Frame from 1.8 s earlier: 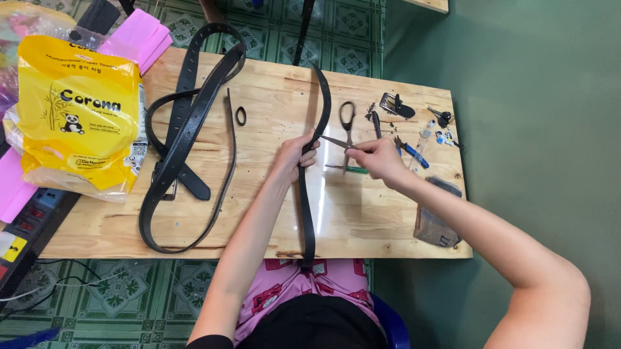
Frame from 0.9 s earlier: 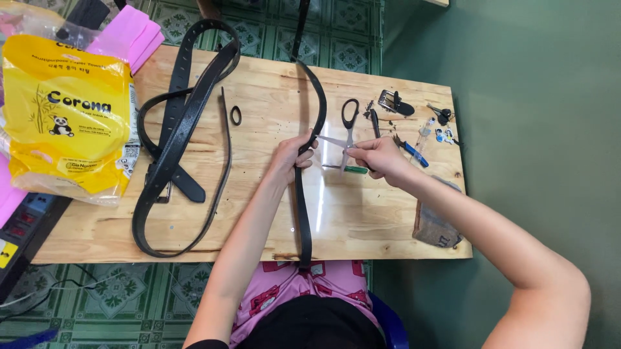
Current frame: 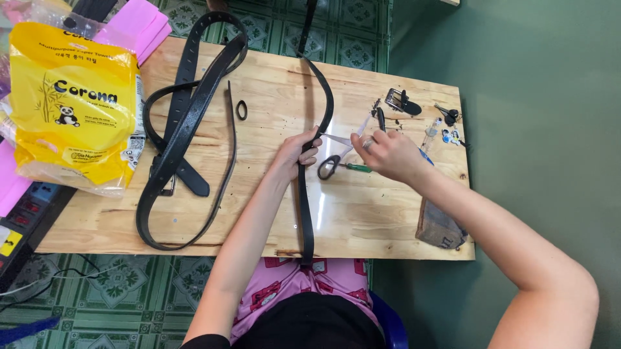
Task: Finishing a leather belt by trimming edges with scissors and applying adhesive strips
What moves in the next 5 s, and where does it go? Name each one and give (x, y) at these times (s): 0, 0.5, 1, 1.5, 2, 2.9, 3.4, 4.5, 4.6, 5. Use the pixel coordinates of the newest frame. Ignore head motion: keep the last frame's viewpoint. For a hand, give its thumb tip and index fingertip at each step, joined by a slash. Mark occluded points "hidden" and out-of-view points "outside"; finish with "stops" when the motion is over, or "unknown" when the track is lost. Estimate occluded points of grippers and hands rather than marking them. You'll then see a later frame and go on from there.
black leather belt strap without buckle: (304, 158) (303, 157) (303, 155) (305, 154) (304, 152) (315, 161) (314, 158) (316, 154) (315, 154) (322, 158)
black-handled scissors: (352, 144) (349, 142) (347, 139) (347, 138) (350, 152) (362, 156) (365, 150) (362, 147) (362, 149) (368, 161)
left hand: (320, 126)/(320, 136) (317, 121)/(314, 134) (313, 116)/(314, 133) (314, 118)/(315, 133) (316, 124)/(323, 124) (330, 135)/(337, 145) (328, 129)/(335, 131) (324, 128)/(332, 131) (325, 128)/(334, 135) (332, 132)/(339, 146)
right hand: (366, 142)/(358, 139) (349, 150)/(346, 143) (345, 144)/(345, 152) (351, 146)/(349, 141) (346, 154)/(346, 166) (377, 147)/(366, 140) (363, 156)/(364, 163) (378, 157)/(369, 149) (378, 159)/(368, 150) (381, 165)/(373, 164)

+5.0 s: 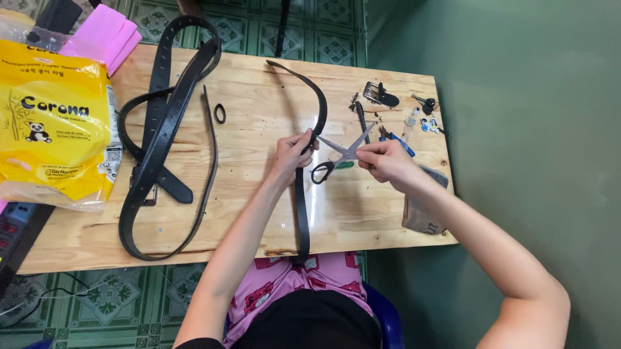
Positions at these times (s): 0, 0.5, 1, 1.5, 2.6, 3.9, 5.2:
black-handled scissors: (347, 154) (340, 151) (341, 150) (342, 152) (340, 146) (340, 146) (335, 143)
left hand: (310, 129)/(318, 142) (304, 123)/(312, 135) (306, 127)/(313, 137) (308, 129)/(314, 136) (308, 131)/(313, 135) (306, 125)/(310, 132) (307, 128)/(313, 130)
right hand: (360, 157)/(352, 157) (349, 159)/(345, 151) (358, 149)/(350, 146) (344, 154)/(341, 164) (349, 149)/(346, 149) (349, 149)/(347, 146) (352, 160)/(341, 140)

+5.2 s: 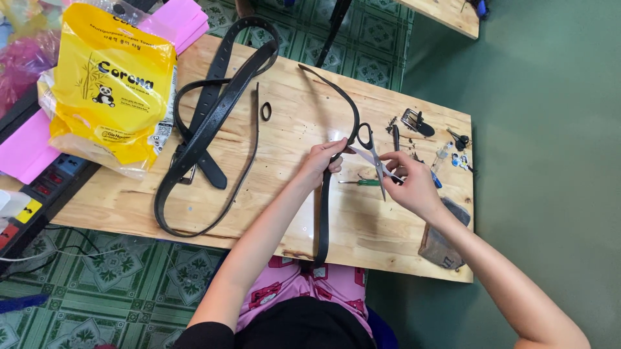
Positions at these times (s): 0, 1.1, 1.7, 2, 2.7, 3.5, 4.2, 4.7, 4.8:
black leather belt strap without buckle: (330, 163) (329, 165) (330, 169) (334, 170) (337, 167) (336, 168) (344, 170) (327, 164) (328, 163)
black-handled scissors: (376, 160) (380, 158) (382, 166) (384, 170) (386, 160) (386, 161) (384, 185) (391, 166) (386, 160)
left hand: (348, 140)/(352, 143) (347, 139)/(352, 144) (351, 147)/(355, 148) (353, 147)/(359, 146) (352, 142)/(359, 148) (348, 145)/(356, 146) (358, 150)/(368, 148) (328, 128)/(337, 134) (329, 130)/(336, 137)
right hand: (388, 179)/(382, 158) (390, 162)/(383, 159) (390, 170)/(388, 165) (384, 171)/(383, 169) (390, 168)/(386, 160) (394, 167)/(390, 164) (387, 184)/(384, 197) (392, 166)/(392, 167) (388, 161)/(386, 160)

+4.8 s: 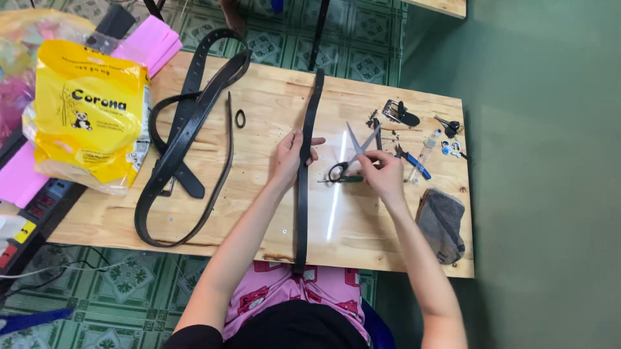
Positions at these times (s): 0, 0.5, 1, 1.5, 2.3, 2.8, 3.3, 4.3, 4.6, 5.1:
black leather belt strap without buckle: (304, 163) (308, 165) (318, 169) stops
left hand: (300, 130)/(309, 136) (314, 134)/(315, 143) (323, 147)/(324, 153) stops
right hand: (361, 156)/(360, 155) (355, 165)/(356, 155) (325, 179)/(326, 163) (331, 179)/(322, 162) (332, 179)/(317, 165) (338, 174)/(329, 159) (334, 177)/(324, 158) (336, 176)/(325, 166) (333, 169)/(335, 175) (331, 176)/(324, 166)

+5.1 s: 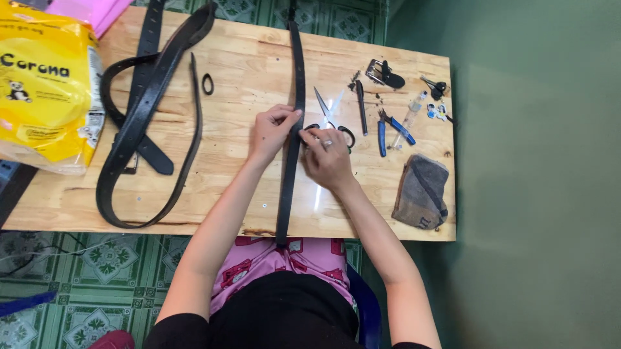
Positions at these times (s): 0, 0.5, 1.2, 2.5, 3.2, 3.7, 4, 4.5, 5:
black leather belt strap without buckle: (295, 136) (297, 136) (308, 140) (292, 131) (279, 128) (283, 127) stops
blue-handled cutting pliers: (390, 129) (390, 129) (390, 129) (390, 129) (386, 125) (394, 112) (367, 125) (358, 132) (347, 137)
left hand: (300, 113)/(300, 115) (299, 112)/(284, 96) (309, 125)/(312, 117) (293, 110)/(287, 94) (283, 107)/(279, 94) (285, 118)/(288, 94) (291, 117)/(292, 94) stops
right hand: (309, 143)/(300, 132) (292, 161)/(293, 147) (297, 155)/(315, 118) (322, 135)/(326, 129) (375, 134)/(387, 124) (397, 122)/(407, 109) (366, 127)/(373, 122) (341, 134)/(354, 139) (327, 135)/(350, 146)

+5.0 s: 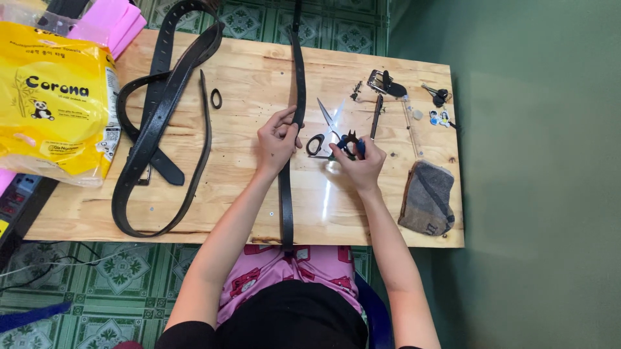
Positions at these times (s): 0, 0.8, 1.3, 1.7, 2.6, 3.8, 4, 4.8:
blue-handled cutting pliers: (350, 145) (354, 143) (355, 146) (370, 141) (379, 142) (345, 139) (340, 141) (321, 143)
right hand: (331, 144)/(354, 154) (334, 143)/(357, 154) (341, 137)/(361, 156) (366, 133)/(365, 124) (362, 147)/(363, 149) (336, 144)/(357, 141) (326, 148)/(348, 126) (319, 154)/(331, 129)

